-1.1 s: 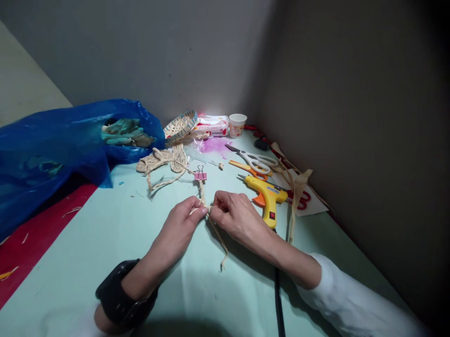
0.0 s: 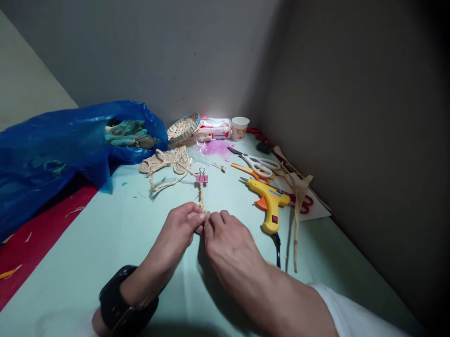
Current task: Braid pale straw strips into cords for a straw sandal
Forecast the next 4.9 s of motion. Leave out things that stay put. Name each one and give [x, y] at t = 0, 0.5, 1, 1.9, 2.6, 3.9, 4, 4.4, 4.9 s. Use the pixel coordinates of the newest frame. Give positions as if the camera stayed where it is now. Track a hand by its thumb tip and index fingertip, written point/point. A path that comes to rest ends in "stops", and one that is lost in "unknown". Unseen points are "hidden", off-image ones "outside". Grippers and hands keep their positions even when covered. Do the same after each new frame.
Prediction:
left hand: [208, 213]/[204, 221] [206, 214]/[202, 219] [203, 216]/[201, 214] [197, 216]/[197, 232] [207, 233]/[211, 240] [207, 211]/[206, 226] [208, 211]/[205, 226] [205, 213]/[205, 225] [205, 213]/[204, 225]
right hand: [212, 241]/[206, 231] [208, 213]/[207, 217] [202, 213]/[207, 226] [206, 216]/[203, 227] [207, 215]/[206, 226] [210, 212]/[207, 228] [212, 214]/[208, 227] [221, 227]/[215, 229] [209, 236]/[203, 238]

